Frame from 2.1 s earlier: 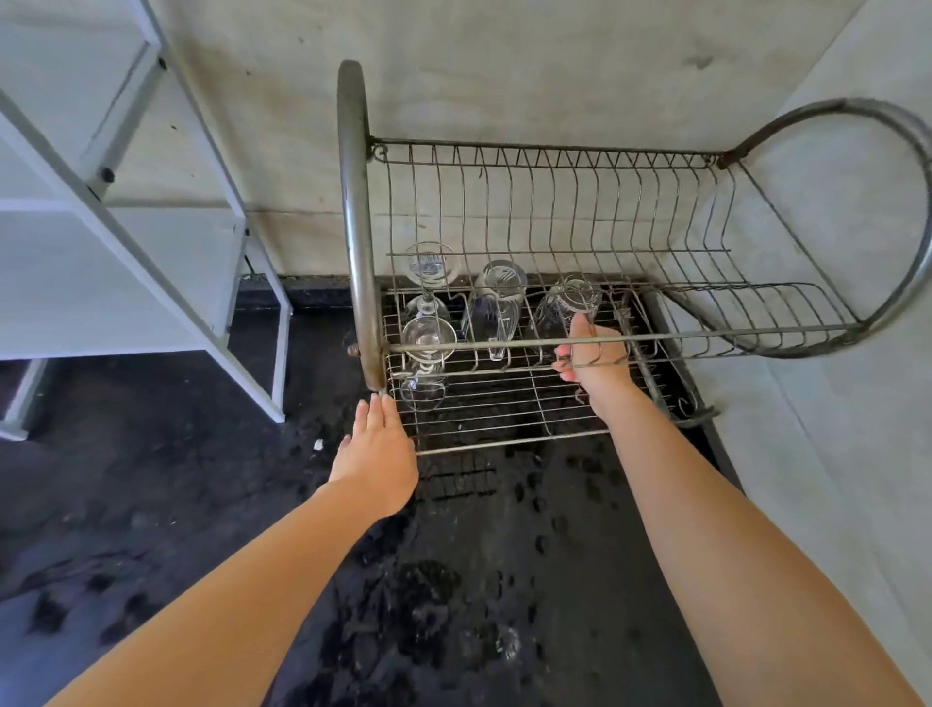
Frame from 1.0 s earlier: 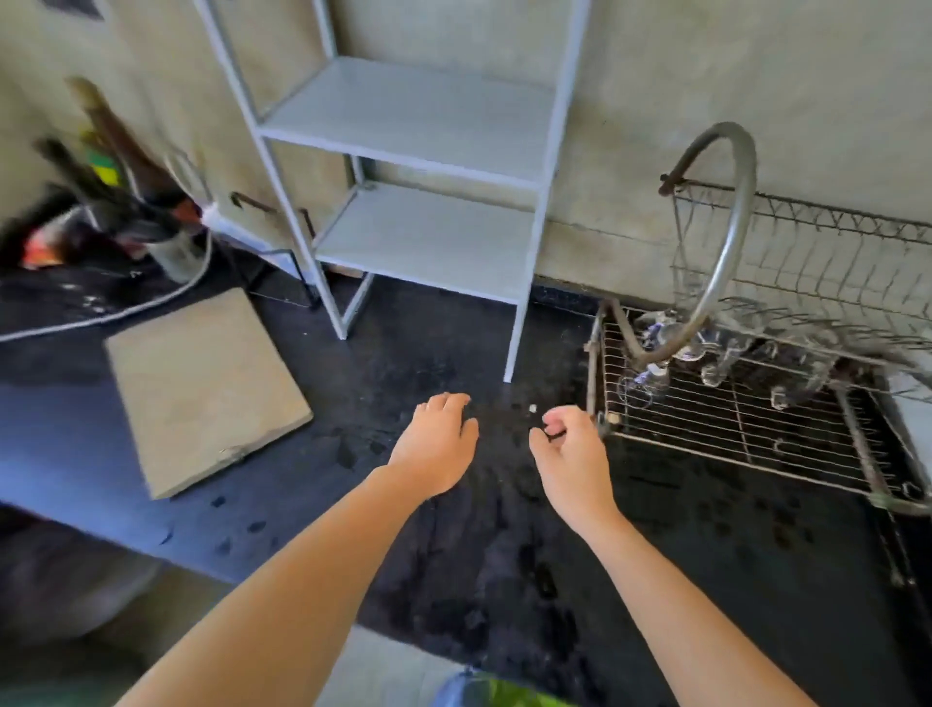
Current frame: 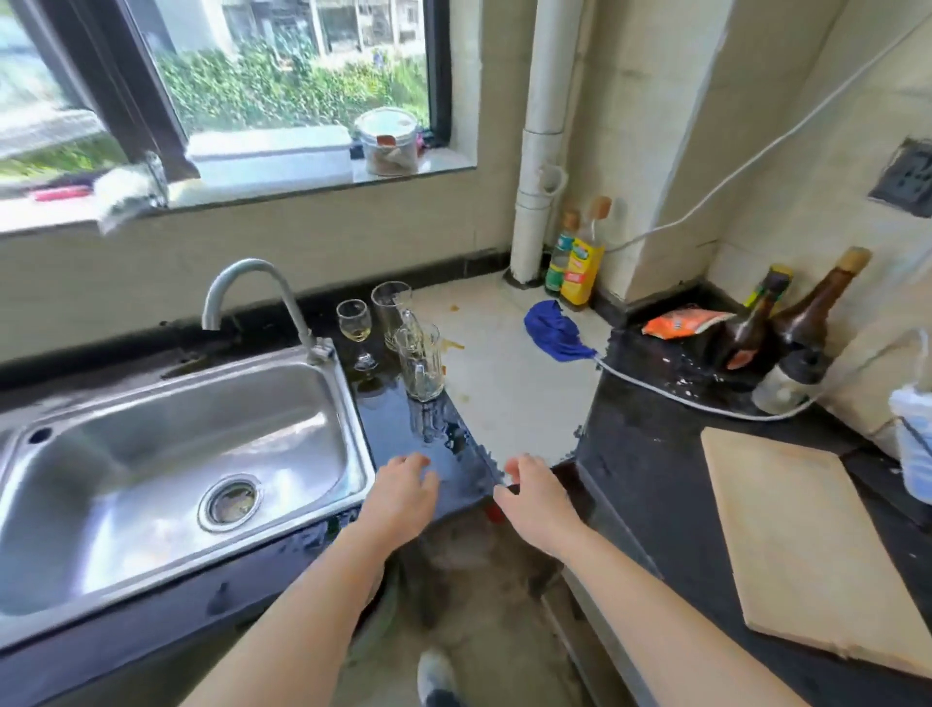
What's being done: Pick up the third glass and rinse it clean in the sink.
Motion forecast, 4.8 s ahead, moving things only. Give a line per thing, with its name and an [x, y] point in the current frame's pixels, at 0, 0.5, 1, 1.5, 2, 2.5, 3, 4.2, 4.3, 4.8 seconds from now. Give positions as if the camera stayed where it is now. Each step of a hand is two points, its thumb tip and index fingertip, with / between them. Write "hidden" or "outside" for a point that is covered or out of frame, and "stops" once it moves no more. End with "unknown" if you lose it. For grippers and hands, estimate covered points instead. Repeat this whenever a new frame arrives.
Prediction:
ribbed glass mug: [421, 360] [419, 355] [379, 356] [228, 394] [230, 389] [223, 405] [237, 410] [230, 418] [232, 415] [207, 394]
metal faucet handle: [323, 350] [323, 350] [323, 350] [329, 346] [322, 349] [302, 342] stops
left hand: [428, 471]/[423, 459] [424, 379]/[417, 376] [369, 359]/[379, 376] [210, 395]/[219, 395] [215, 393]/[224, 396] [205, 412]/[200, 419] [216, 419]/[222, 423] [205, 411]/[200, 425] [202, 410]/[203, 422] [189, 410]/[184, 408]
right hand: [496, 482]/[503, 472] [443, 354]/[425, 327] [385, 354]/[390, 354] [308, 346]/[323, 341] [320, 349]/[318, 351] [289, 354]/[294, 350] [233, 426]/[236, 391] [219, 378]/[228, 398] [220, 372]/[232, 394] [206, 383]/[222, 389]

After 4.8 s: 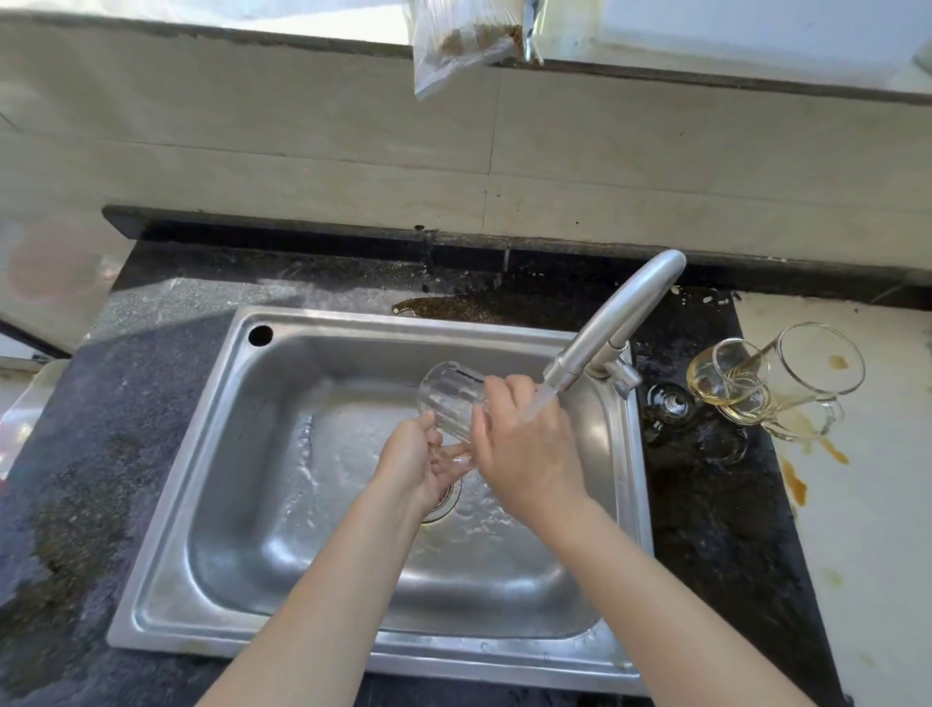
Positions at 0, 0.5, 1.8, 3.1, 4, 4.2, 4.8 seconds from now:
ribbed glass mug: [469, 407] [488, 418] [507, 434] [538, 437] [503, 429] [512, 424] [517, 457]
left hand: [438, 416]/[442, 433] [445, 413]/[447, 434] [471, 414]/[455, 427] [477, 370]/[514, 392] [446, 468]/[460, 451] [464, 472]/[491, 460] [485, 401]/[470, 467]
right hand: [482, 410]/[492, 412] [490, 384]/[516, 389] [540, 369]/[518, 399] [569, 416]/[550, 437] [528, 378]/[497, 402] [524, 377]/[500, 398] [561, 397]/[520, 424]

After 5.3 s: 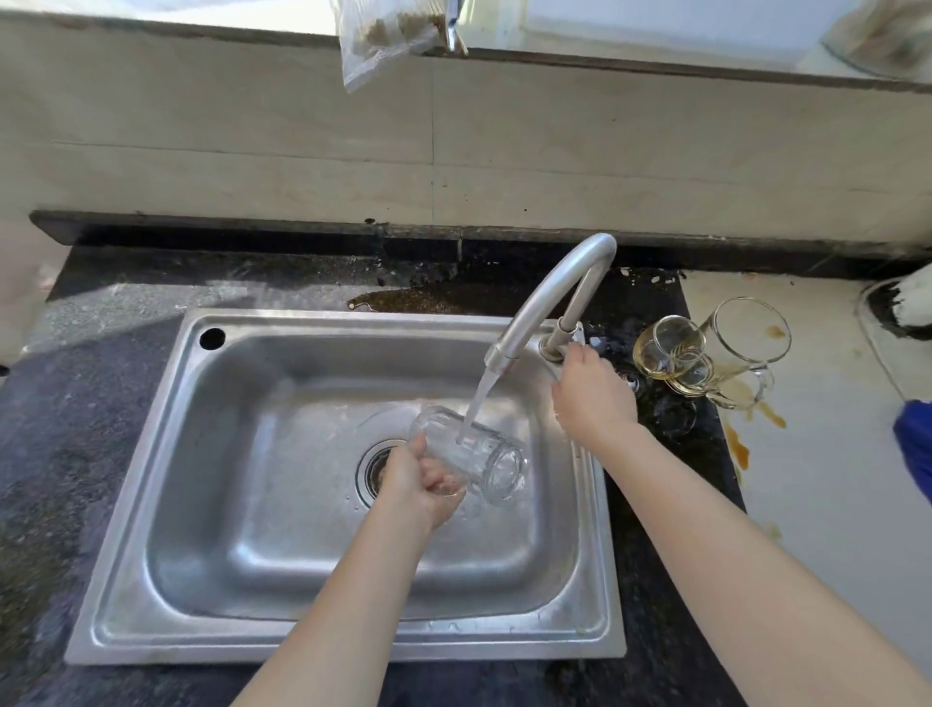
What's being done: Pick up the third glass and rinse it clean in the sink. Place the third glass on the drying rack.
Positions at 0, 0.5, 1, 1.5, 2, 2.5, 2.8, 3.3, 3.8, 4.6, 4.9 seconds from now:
ribbed glass mug: [470, 452] [454, 433] [474, 450] [512, 457] [488, 545] outside outside hidden hidden hidden hidden
left hand: [431, 445]/[422, 457] [424, 458]/[412, 456] [443, 462]/[424, 479] [425, 472]/[433, 452] [455, 493]/[456, 527] outside outside unknown
right hand: [563, 383]/[572, 343] [584, 363]/[580, 353] [499, 489]/[454, 418] [512, 497]/[540, 428] [487, 672]/[512, 545] outside unknown

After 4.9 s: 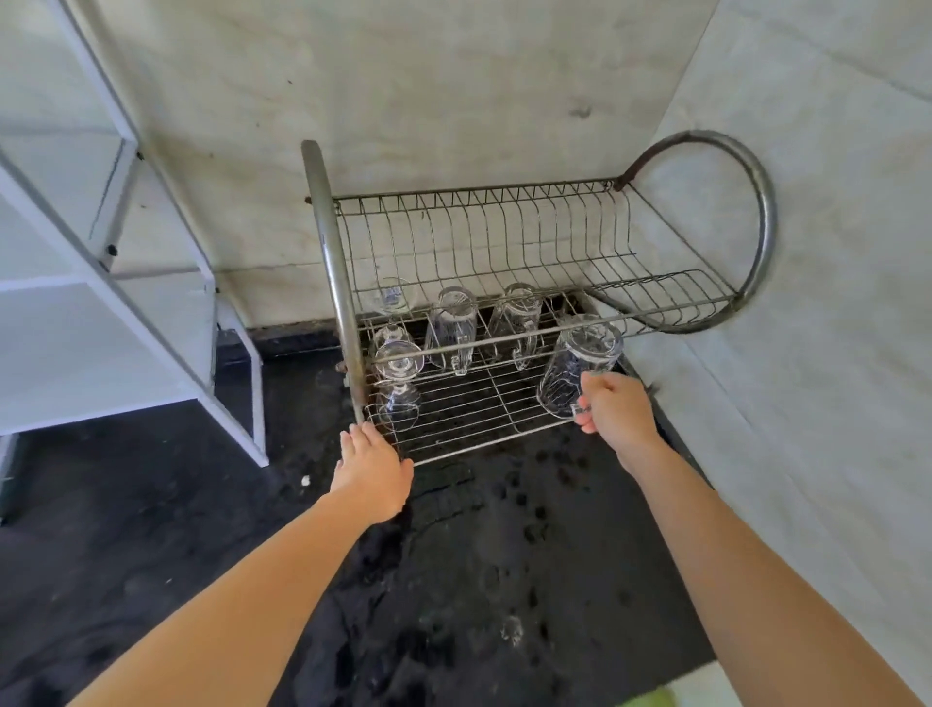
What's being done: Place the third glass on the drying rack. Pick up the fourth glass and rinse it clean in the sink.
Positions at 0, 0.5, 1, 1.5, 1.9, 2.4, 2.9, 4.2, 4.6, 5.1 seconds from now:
ribbed glass mug: [578, 366] [576, 321] [574, 310] [577, 319] [577, 319] hidden hidden hidden hidden hidden
left hand: [404, 455]/[356, 421] [387, 459]/[354, 423] [392, 460]/[358, 423] [391, 448]/[370, 427] [111, 667]/[112, 626] unknown
right hand: [586, 373]/[575, 380] [585, 335]/[578, 345] [585, 343]/[591, 340] [482, 439]/[480, 427] [246, 599]/[248, 577] outside unknown

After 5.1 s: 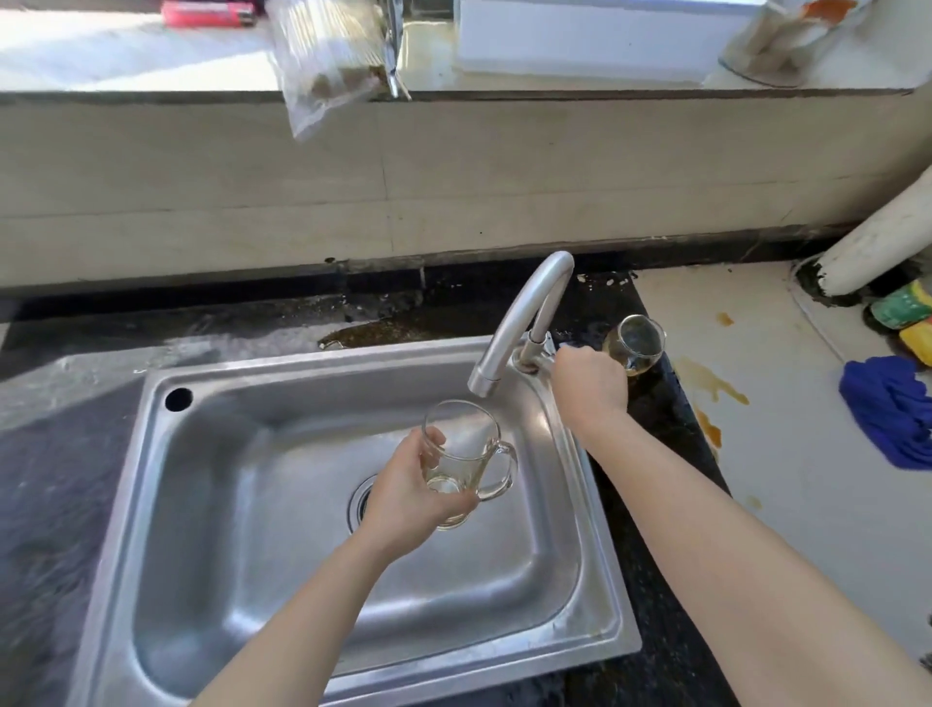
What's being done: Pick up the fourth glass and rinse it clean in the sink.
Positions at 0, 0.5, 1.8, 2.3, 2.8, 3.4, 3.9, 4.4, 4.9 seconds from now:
smooth glass mug with round handle: [460, 458] [462, 463] [450, 472] [451, 456] [448, 444] [470, 432] [452, 438] [442, 451] [441, 457]
left hand: [479, 502]/[448, 449] [483, 503]/[450, 453] [380, 421]/[445, 430] [444, 416]/[446, 429] [454, 400]/[471, 415] [460, 378]/[470, 398] [455, 404]/[480, 410] [428, 392]/[453, 417] [419, 389]/[471, 416]
right hand: [578, 364]/[568, 361] [563, 387]/[546, 383] [474, 412]/[495, 437] [489, 404]/[488, 421] [484, 395]/[500, 439] [502, 406]/[535, 433] [481, 385]/[515, 422] [472, 396]/[462, 385] [457, 393]/[452, 423]

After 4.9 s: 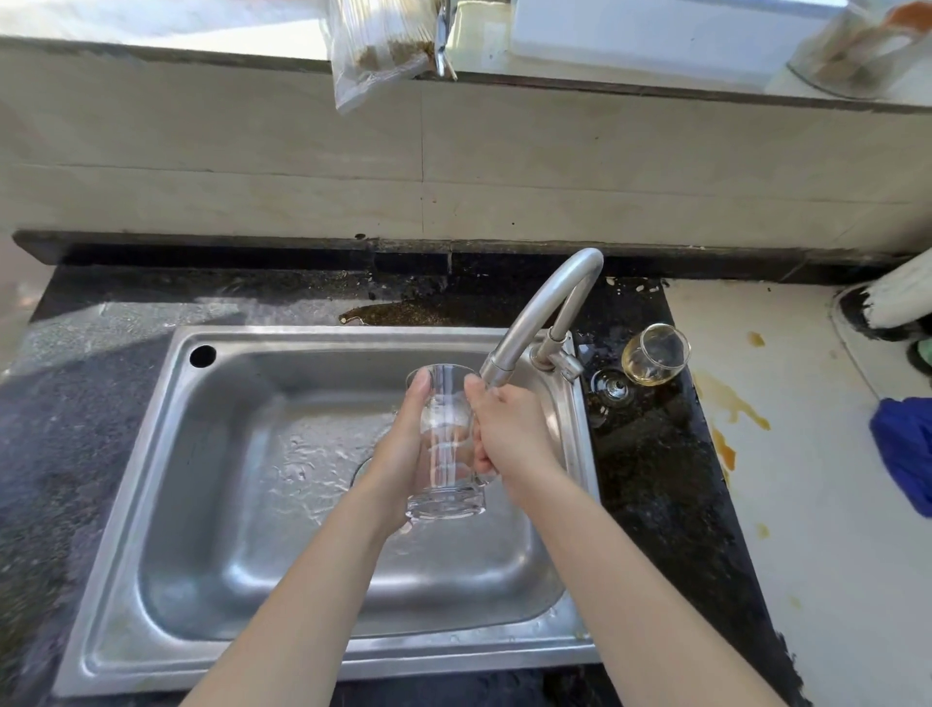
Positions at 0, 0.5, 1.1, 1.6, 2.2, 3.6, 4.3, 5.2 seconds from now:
smooth glass mug with round handle: [446, 442] [448, 433] [441, 433] [474, 422] [461, 447] [480, 421] [463, 449] [459, 476]
left hand: [432, 373]/[480, 405] [435, 390]/[468, 422] [458, 424]/[469, 416] [470, 475]/[463, 406] [479, 502]/[469, 440] [484, 396]/[501, 404] [475, 414]/[490, 435] [449, 428]/[482, 462]
right hand: [469, 381]/[461, 409] [460, 371]/[456, 392] [457, 357]/[445, 385] [495, 408]/[496, 377] [502, 423]/[512, 438] [548, 406]/[556, 438] [571, 376]/[569, 363] [492, 441]/[496, 468]

